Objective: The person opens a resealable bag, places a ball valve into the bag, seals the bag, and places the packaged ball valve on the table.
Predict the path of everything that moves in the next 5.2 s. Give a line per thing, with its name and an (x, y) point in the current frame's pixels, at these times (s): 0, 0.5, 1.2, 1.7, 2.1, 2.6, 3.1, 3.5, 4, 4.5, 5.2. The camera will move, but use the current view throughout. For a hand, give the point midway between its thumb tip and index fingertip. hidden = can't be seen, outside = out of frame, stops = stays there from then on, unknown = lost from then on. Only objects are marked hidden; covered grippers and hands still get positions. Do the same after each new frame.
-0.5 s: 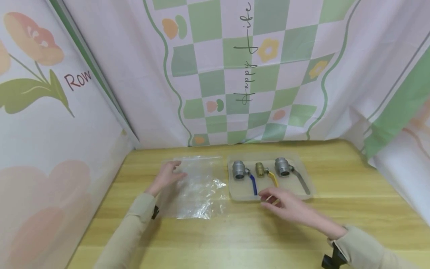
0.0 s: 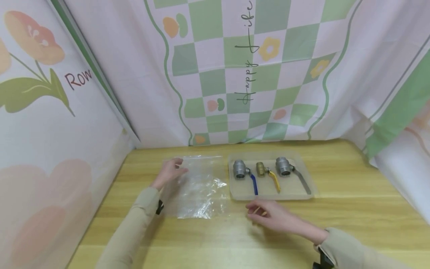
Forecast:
clear resealable plastic bag: (202, 187) (202, 187) (202, 187) (201, 186) (201, 186) (201, 187) (201, 189) (201, 191) (201, 195) (200, 202) (195, 206)
right hand: (256, 212) (245, 213) (240, 209) (238, 208) (237, 208) stops

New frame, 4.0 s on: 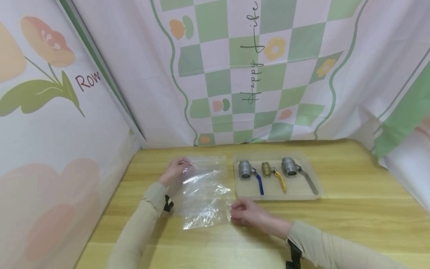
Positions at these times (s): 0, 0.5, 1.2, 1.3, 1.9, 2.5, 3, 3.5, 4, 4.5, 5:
clear resealable plastic bag: (206, 195) (206, 201) (200, 206) (201, 207) (216, 214) (232, 223) (245, 231) (249, 234) stops
left hand: (200, 164) (197, 166) (193, 168) (195, 169) (209, 174) (220, 183) (231, 191) (237, 196) (240, 200) (244, 204) (243, 204)
right hand: (241, 212) (242, 210) (240, 209) (239, 210) (248, 217) (265, 223) (277, 224) (280, 204) (280, 199) (274, 201) (270, 205)

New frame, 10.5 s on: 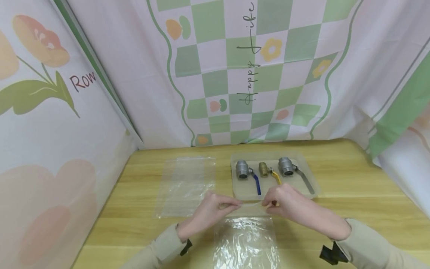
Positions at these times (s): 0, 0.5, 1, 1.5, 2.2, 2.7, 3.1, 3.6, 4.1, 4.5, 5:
left hand: (249, 207) (251, 207) (251, 208) (246, 204) (257, 205) (259, 206) (261, 208) (259, 208) (260, 210) (261, 211) (254, 207)

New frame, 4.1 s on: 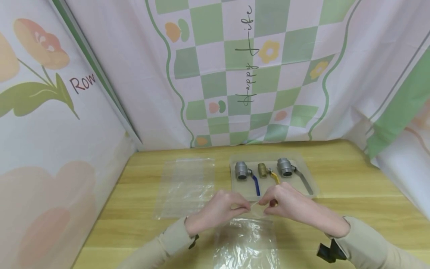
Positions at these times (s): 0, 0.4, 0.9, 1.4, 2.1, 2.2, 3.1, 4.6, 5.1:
left hand: (259, 211) (259, 212) (253, 207) (254, 210) (252, 208) (252, 209) (251, 209) (247, 208) (248, 207)
right hand: (270, 209) (271, 208) (271, 208) (274, 204) (274, 203) (274, 203) (275, 203) (276, 202) (277, 206)

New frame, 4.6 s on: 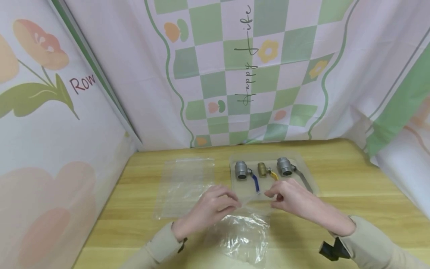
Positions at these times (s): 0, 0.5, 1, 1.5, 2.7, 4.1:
clear resealable plastic bag: (242, 229) (243, 229) (240, 233) (242, 234) (254, 231) (259, 230)
right hand: (276, 201) (277, 206) (267, 198) (265, 201) (269, 194) (270, 197)

